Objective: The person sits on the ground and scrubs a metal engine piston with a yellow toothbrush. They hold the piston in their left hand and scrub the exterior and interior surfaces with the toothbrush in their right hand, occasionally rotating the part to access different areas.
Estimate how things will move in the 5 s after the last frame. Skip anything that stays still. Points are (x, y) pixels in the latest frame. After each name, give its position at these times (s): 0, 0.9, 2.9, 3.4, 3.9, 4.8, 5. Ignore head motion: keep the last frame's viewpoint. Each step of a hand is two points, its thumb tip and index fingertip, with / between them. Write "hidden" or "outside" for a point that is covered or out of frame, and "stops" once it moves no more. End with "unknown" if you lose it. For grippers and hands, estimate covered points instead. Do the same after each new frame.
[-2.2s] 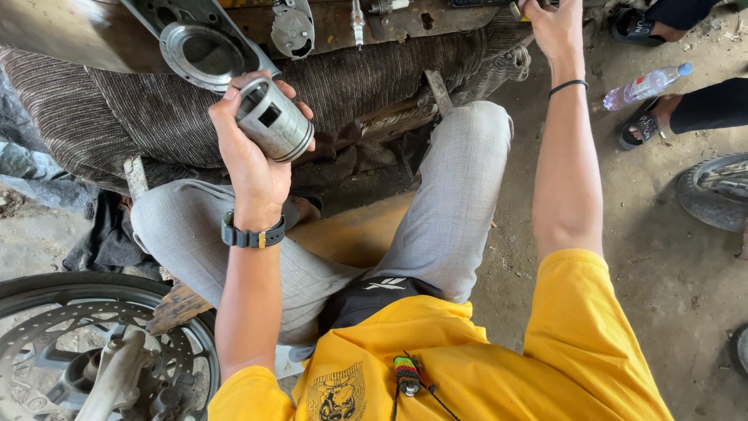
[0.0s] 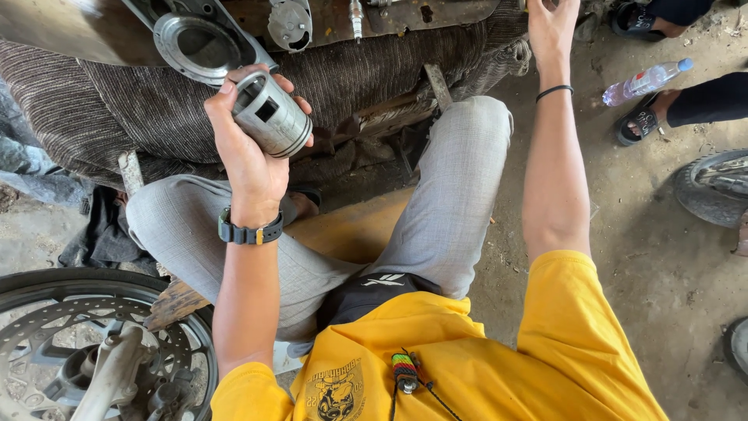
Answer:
yellow toothbrush: hidden (505, 42) hidden hidden (528, 41) (525, 48) (527, 49)

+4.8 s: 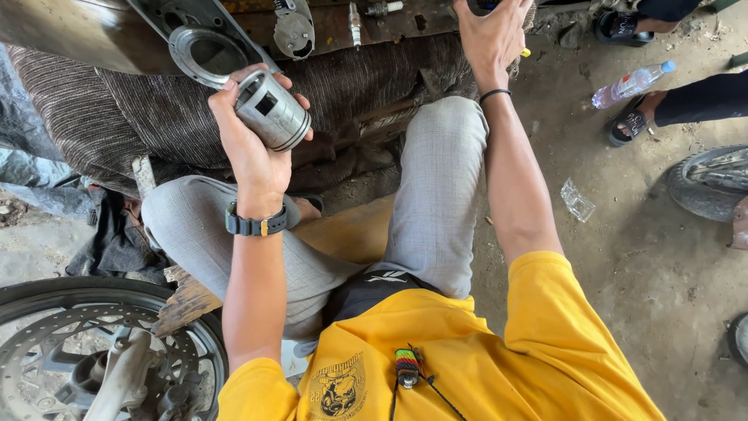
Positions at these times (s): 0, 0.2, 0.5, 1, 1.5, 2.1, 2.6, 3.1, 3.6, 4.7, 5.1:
yellow toothbrush: (519, 50) (521, 51) (522, 41) (523, 24) (512, 19) (512, 16) (510, 13) (509, 17) (512, 17) (511, 23) (510, 26)
right hand: outside outside outside (496, 16)/outside (484, 10)/(494, 6) outside/(499, 2) outside/(493, 4) outside outside unknown

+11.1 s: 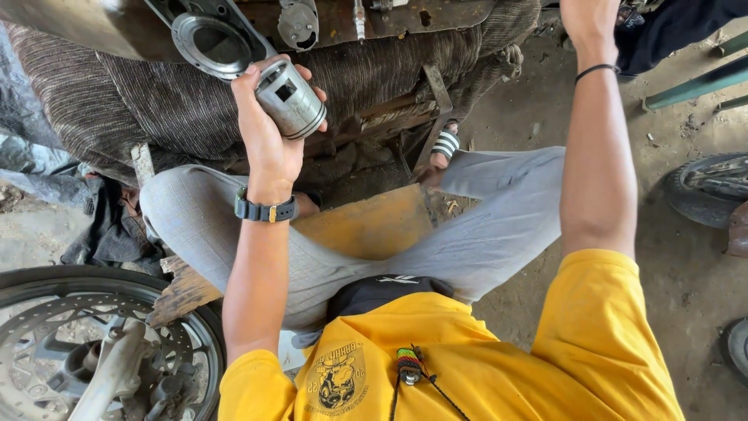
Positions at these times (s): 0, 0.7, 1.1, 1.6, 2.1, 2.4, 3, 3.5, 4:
silver metal engine piston: (290, 99) (293, 105) (296, 105) (296, 104) (298, 104) (299, 98) (294, 96) (264, 85) (272, 93)
yellow toothbrush: (562, 42) (543, 41) (541, 42) (542, 39) (545, 43) (510, 42) (363, 37) (352, 46) (355, 50)
left hand: (248, 71)/(282, 56) (254, 76)/(285, 62) (257, 75)/(289, 61) (256, 75)/(288, 60) (261, 75)/(293, 61) (253, 63)/(296, 58) (235, 48)/(298, 48) (210, 46)/(260, 33) (230, 66)/(265, 48)
right hand: outside outside outside outside outside outside (308, 58)/(347, 48) (293, 62)/(336, 55) (303, 72)/(335, 60)

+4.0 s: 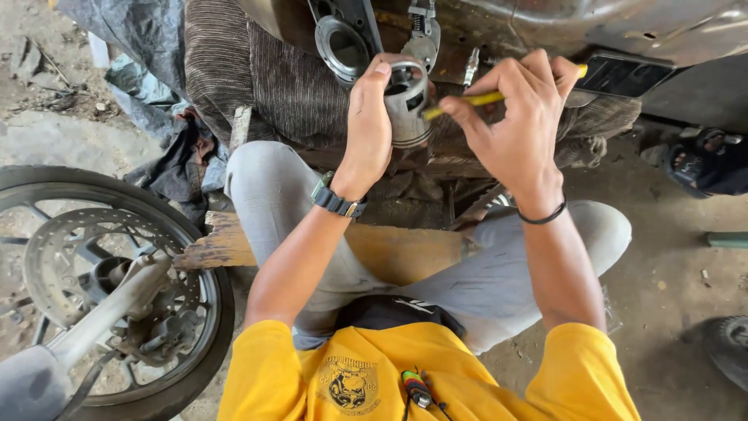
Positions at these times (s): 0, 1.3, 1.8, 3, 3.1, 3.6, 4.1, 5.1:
yellow toothbrush: (493, 96) (474, 121) (481, 123) (494, 110) (470, 129) (474, 133) (483, 126) (489, 113)
left hand: (384, 72)/(418, 68) (397, 76)/(415, 84) (394, 79)/(415, 85) (395, 79)/(422, 73) (397, 85)/(422, 77) (402, 90)/(424, 79) (397, 89)/(419, 76) (393, 85)/(416, 74)
right hand: (438, 98)/(473, 98) (415, 133)/(451, 128) (416, 128)/(453, 128) (432, 106)/(471, 110) (410, 132)/(448, 132) (409, 138)/(445, 141) (421, 129)/(449, 131) (433, 112)/(469, 114)

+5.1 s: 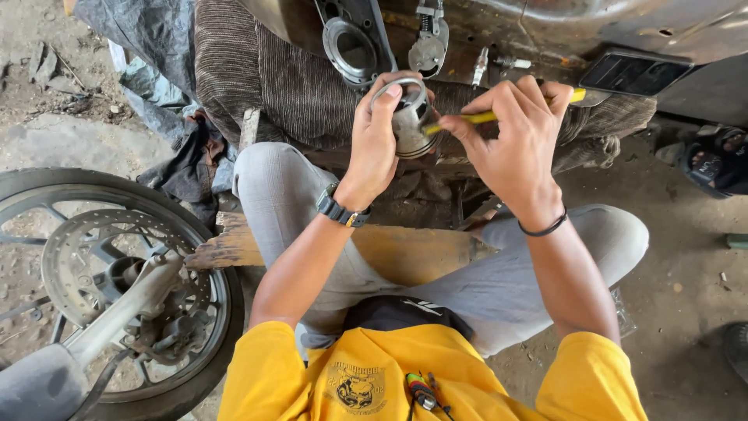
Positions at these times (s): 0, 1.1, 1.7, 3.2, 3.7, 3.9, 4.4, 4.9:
silver metal engine piston: (409, 118) (402, 126) (400, 125) (385, 117) stops
yellow toothbrush: (493, 115) (484, 123) (478, 128) (447, 152) (436, 156) (431, 160) (432, 153) (436, 151)
left hand: (395, 89)/(418, 78) (382, 91)/(415, 88) (378, 90)/(411, 84) (359, 93)/(387, 82) (355, 97)/(380, 79) stops
right hand: (436, 116)/(473, 116) (423, 124)/(462, 125) (419, 132)/(457, 131) (406, 147)/(422, 144) (409, 150)/(412, 138) (403, 152)/(410, 146) (408, 142)/(418, 137) (410, 141)/(421, 139)

